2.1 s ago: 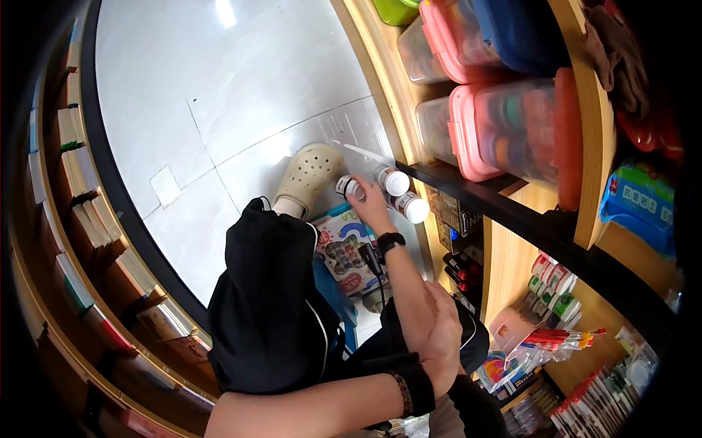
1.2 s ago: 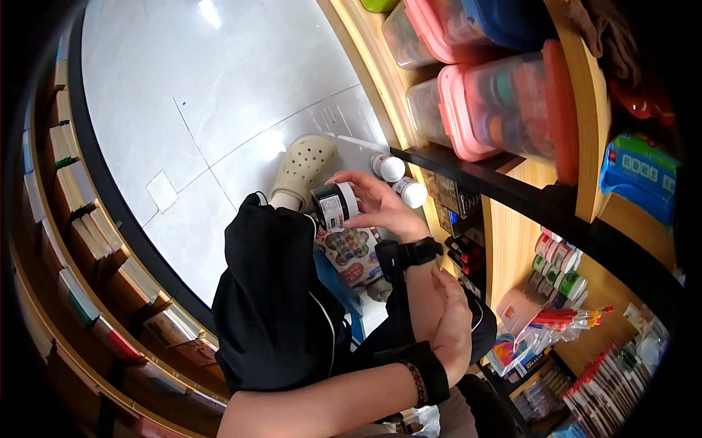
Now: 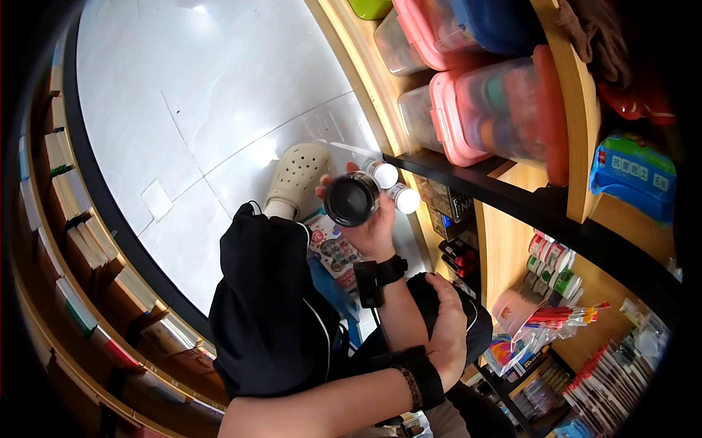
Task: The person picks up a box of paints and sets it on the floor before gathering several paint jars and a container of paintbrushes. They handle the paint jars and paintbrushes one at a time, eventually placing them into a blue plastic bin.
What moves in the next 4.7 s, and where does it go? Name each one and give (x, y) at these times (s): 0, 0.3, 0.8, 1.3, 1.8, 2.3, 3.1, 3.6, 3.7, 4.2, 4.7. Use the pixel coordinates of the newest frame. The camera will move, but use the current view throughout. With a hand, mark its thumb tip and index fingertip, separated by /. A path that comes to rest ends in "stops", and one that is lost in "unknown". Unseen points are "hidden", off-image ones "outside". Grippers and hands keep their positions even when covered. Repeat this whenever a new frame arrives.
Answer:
black paint jar with white lid: (352, 198) (360, 219) (343, 191) (342, 185) (351, 183) stops
pink paint jar: hidden hidden hidden hidden hidden hidden (554, 232) (568, 221) (579, 219) hidden hidden
left hand: (422, 323)/(443, 290) (418, 319)/(437, 287) (418, 321)/(435, 291) (422, 300)/(433, 276) (423, 304)/(435, 281) (445, 305)/(445, 293) (439, 290)/(440, 277) (445, 298)/(446, 286) (446, 300)/(447, 287) (451, 300)/(454, 285) (454, 302)/(456, 285)
right hand: (378, 190)/(349, 164) (388, 236)/(376, 180) (346, 177)/(345, 183) (336, 190)/(351, 174) (334, 201)/(339, 182) (353, 249)/(355, 244) (555, 231)/(566, 230) (563, 221)/(582, 221) (572, 213)/(590, 213) (575, 194)/(583, 185) (576, 202)/(581, 187)

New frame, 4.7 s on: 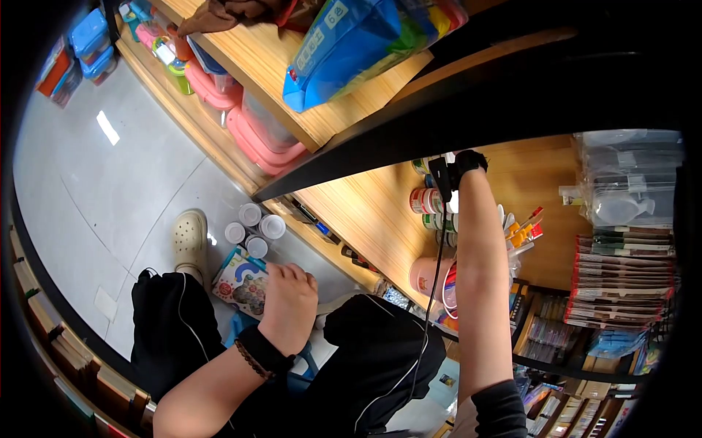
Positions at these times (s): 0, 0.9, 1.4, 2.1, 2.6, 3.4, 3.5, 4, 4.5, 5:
pink paint jar: hidden (405, 155) (412, 156) (417, 194) (337, 313) (373, 349) (376, 364) (347, 375) (377, 363) (360, 362)
black paint jar with white lid: hidden (382, 161) (383, 164) (380, 192) (371, 262) (354, 364) (350, 369) (330, 391) (356, 377) (348, 377)
left hand: (299, 293)/(298, 277) (301, 298)/(303, 279) (299, 295)/(299, 279) (308, 293)/(306, 279) (318, 331)/(323, 293) (373, 379)/(374, 332) (373, 389)/(376, 346) (344, 391)/(344, 357) (380, 385)/(372, 341) (358, 388)/(352, 336)
right hand: (414, 134)/(418, 119) (400, 133)/(420, 125) (386, 160)/(415, 144) (390, 199)/(409, 188) (315, 329)/(324, 301) (369, 364)/(370, 335) (375, 384)/(379, 351) (347, 399)/(361, 362) (370, 381)/(383, 353) (337, 384)/(358, 349)

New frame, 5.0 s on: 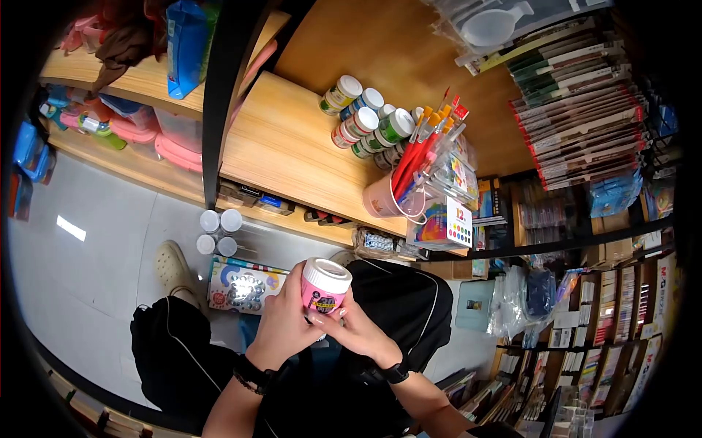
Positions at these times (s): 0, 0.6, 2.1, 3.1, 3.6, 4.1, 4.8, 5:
pink paint jar: (325, 287) (321, 282) (315, 277) (319, 287) (332, 302) (300, 268) (263, 231) (265, 237)
black paint jar with white lid: (324, 309) (311, 311) (306, 306) (309, 311) hidden hidden (254, 234) (254, 238)
left hand: (336, 314)/(304, 262) (332, 313)/(298, 258) (331, 304)/(293, 253) (328, 312)/(307, 261) (329, 320)/(328, 273) (307, 304)/(287, 254) (275, 286)/(271, 272) (277, 285)/(272, 270)
right hand: (310, 315)/(322, 278) (318, 302)/(320, 269) (323, 294)/(321, 261) (315, 302)/(314, 259) (320, 323)/(325, 278) (295, 286)/(300, 251) (252, 236)/(275, 221) (256, 237)/(275, 224)

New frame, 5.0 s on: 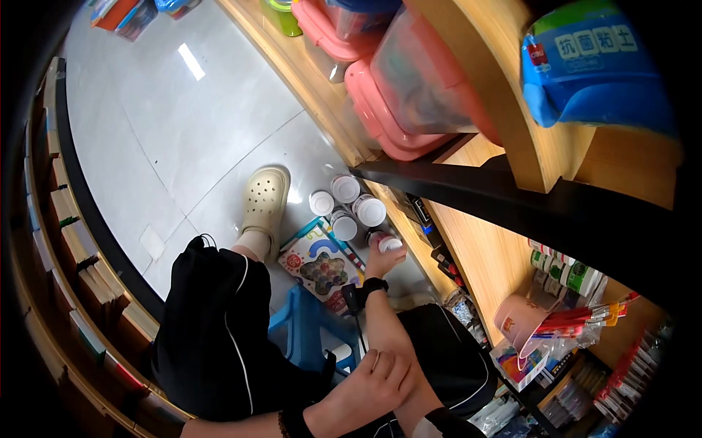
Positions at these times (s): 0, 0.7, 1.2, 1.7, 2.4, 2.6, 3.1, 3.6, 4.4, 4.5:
dark paint jar with white lid: (370, 211) (370, 211) (370, 211) (368, 212) (320, 211) stops
yellow paint jar: (580, 202) (580, 202) (580, 202) (580, 202) (580, 202) (580, 202) (580, 202) (574, 197) (473, 412) (464, 413)
left hand: (395, 385)/(403, 366) (395, 380)/(401, 364) (391, 378)/(396, 366) (381, 389)/(391, 375) (379, 393)/(394, 373) (382, 390)/(392, 377) (417, 409)/(430, 399) (407, 374)/(411, 366) (482, 426)/(489, 393) (469, 434)/(485, 403)
right hand: (378, 238)/(406, 240) (389, 244)/(386, 239) (395, 245)/(402, 245) (360, 226)/(377, 203) (312, 226)/(318, 219) (319, 233)/(326, 222) (532, 357)/(552, 320) (580, 175)/(592, 181) outside/(527, 427) outside/(502, 434)

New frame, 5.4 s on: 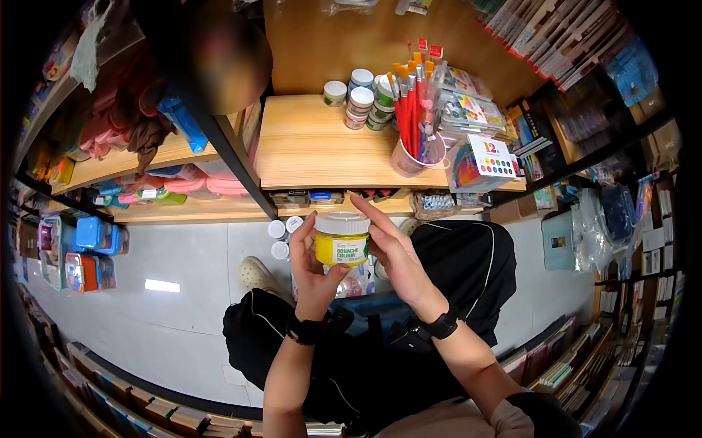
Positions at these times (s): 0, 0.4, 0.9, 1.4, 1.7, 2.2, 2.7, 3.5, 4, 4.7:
yellow paint jar: (342, 239) (334, 198) (323, 85) (326, 91) (327, 95) (330, 102) (324, 103) (338, 237) (326, 240) (325, 244)
olive green paint jar: (335, 93) (335, 93) (335, 93) (332, 100) (330, 105) (326, 113) (320, 114) (323, 246) (315, 242) (312, 244)
left hand: (353, 262)/(310, 214) (334, 237)/(301, 202) (298, 231)/(283, 218) (299, 230)/(287, 219) (301, 231)/(291, 221) (312, 234)/(301, 220) (311, 236)/(306, 225) (332, 253)/(330, 247) (335, 243)/(334, 232) (343, 247)/(342, 234)
right hand: (373, 229)/(352, 201) (327, 212)/(328, 167) (323, 92)/(328, 71) (321, 94)/(325, 76) (320, 99)/(316, 83) (319, 108)/(314, 93) (317, 108)/(312, 93) (330, 245)/(334, 233) (319, 243)/(330, 231) (315, 241)/(319, 238)

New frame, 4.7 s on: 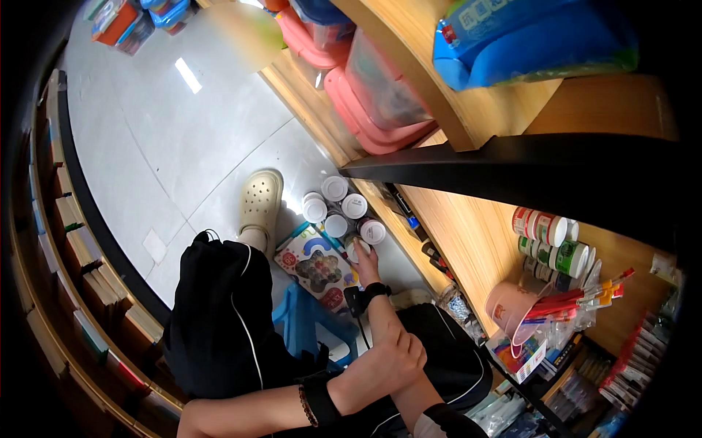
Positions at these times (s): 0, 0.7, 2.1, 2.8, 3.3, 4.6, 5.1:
bright green paint jar: (573, 258) (573, 258) (578, 246) (569, 236) (571, 238) (449, 333) (394, 277)
red paint jar: (552, 229) (552, 229) (552, 229) (552, 229) (552, 229) (413, 323) (385, 263)
left hand: (400, 360)/(413, 347) (410, 364)/(411, 359) (405, 363)/(407, 356) (401, 358)/(403, 351) (402, 359)/(403, 352) (389, 356)/(387, 347) (376, 349)/(379, 333)
right hand: (354, 241)/(359, 237) (458, 305)/(468, 285) (570, 258)/(587, 233) (560, 240)/(569, 218) (561, 236)/(566, 219) (420, 345)/(436, 312) (387, 263)/(394, 268)

